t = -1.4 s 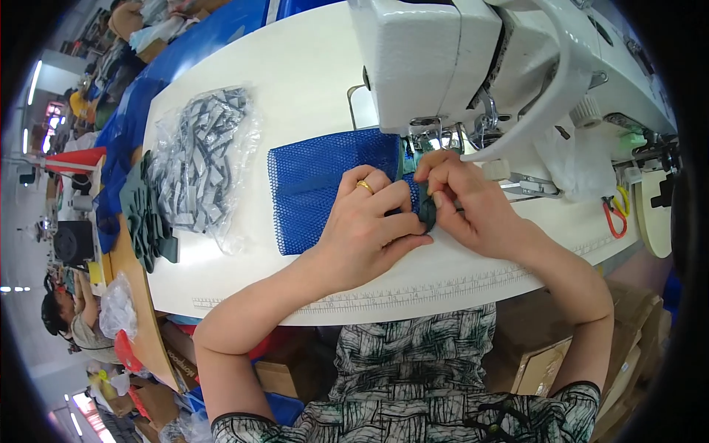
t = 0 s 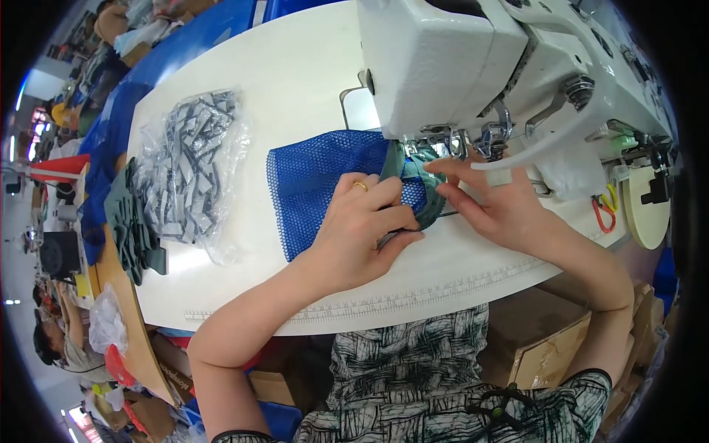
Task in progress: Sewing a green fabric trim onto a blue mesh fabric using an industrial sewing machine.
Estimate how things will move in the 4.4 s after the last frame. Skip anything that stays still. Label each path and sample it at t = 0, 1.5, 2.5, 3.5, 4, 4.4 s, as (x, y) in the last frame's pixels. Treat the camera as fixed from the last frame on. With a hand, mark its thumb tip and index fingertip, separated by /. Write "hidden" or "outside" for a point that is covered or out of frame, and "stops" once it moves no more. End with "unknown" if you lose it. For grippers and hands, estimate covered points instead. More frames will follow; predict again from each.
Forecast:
green fabric trim: (429, 199) (415, 171) (413, 167) (422, 182) stops
left hand: (411, 239)/(409, 232) (391, 241)/(397, 198) (408, 237)/(415, 180) (411, 234)/(408, 182) (395, 190)/(398, 187) (400, 188)/(400, 182)
right hand: (449, 192)/(439, 175) (440, 221)/(429, 204) (439, 224)/(429, 205) (439, 219)/(438, 183) (438, 222)/(441, 198) (445, 220)/(438, 205)

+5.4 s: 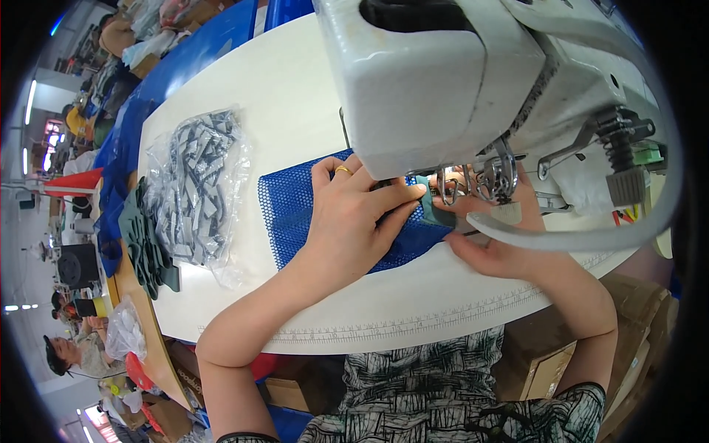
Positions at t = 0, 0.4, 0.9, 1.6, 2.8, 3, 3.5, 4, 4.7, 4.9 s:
blue mesh fabric: (323, 202) (324, 201) (324, 204) (324, 203) (321, 203) (319, 203) (318, 201) (320, 198) (320, 199) (341, 214)
left hand: (407, 210)/(410, 203) (404, 210)/(409, 201) (410, 208)/(413, 202) (402, 203)/(403, 199) (402, 204)/(405, 191) (403, 198)/(403, 188) (404, 195)/(401, 189) (399, 190)/(390, 175) (415, 237)/(397, 210) (440, 284)/(443, 265)
right hand: (453, 234)/(437, 203) (468, 209)/(465, 202) (469, 208)/(471, 200) (465, 209)/(433, 191) (471, 207)/(460, 201) (471, 207)/(464, 202) (475, 211)/(459, 197) (474, 211)/(455, 195) (465, 216)/(451, 208) (456, 240)/(450, 224)

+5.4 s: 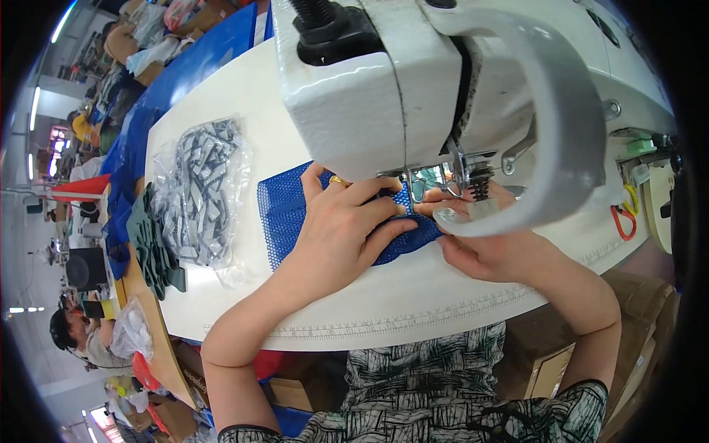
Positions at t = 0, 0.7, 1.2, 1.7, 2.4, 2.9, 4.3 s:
green fabric trim: (421, 188) (426, 201) (425, 184) (422, 199) (420, 209) (427, 209) (431, 177)
left hand: (406, 226)/(396, 213) (413, 206)/(411, 191) (419, 306)/(419, 290) (408, 210)/(395, 217) (413, 233)/(413, 210) (413, 242)/(421, 231) (415, 187)/(414, 176)
right hand: (448, 235)/(441, 225) (448, 252)/(442, 249) (449, 256)/(443, 251) (437, 249)/(433, 244) (454, 246)/(442, 242) (455, 216)/(441, 194) (444, 194)/(449, 190)

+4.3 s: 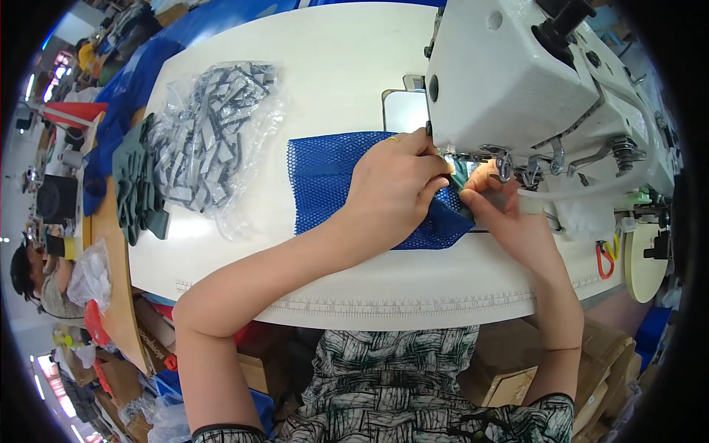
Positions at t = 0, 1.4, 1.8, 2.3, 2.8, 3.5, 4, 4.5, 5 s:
blue mesh fabric: (349, 183) (350, 176) (350, 171) (351, 159) (353, 180) (349, 179) stops
green fabric trim: (458, 177) (441, 203) (440, 198) (446, 183) (440, 199) (432, 203) (435, 201) (439, 188) (435, 200)
left hand: (443, 181)/(444, 171) (416, 206)/(435, 196) (414, 194)/(433, 184) (403, 196)/(427, 196) (426, 207)/(408, 212) (435, 188)/(423, 195) (441, 189)/(428, 198) (441, 187)/(427, 194) (435, 191)/(424, 198)
right hand: (464, 195)/(467, 194) (467, 216)/(450, 187) (466, 213)/(452, 185) (461, 220)/(447, 204) (447, 243)/(446, 236) (443, 252)/(444, 243) (441, 251)/(439, 238) (446, 246)/(446, 235) (452, 242)/(454, 234)

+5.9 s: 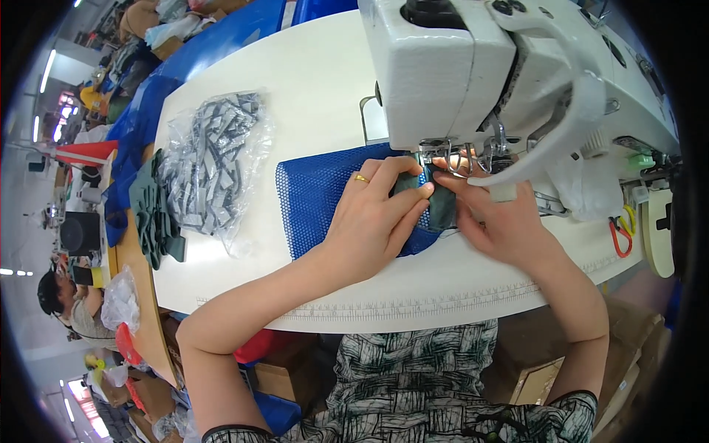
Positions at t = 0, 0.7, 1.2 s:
blue mesh fabric: (338, 195) (339, 193) (336, 180)
green fabric trim: (436, 204) (436, 191) (433, 183)
left hand: (422, 208)/(425, 192) (421, 214)/(424, 198) (413, 204)/(413, 184)
right hand: (466, 208)/(445, 182) (456, 232)/(439, 223) (459, 229)/(435, 206)

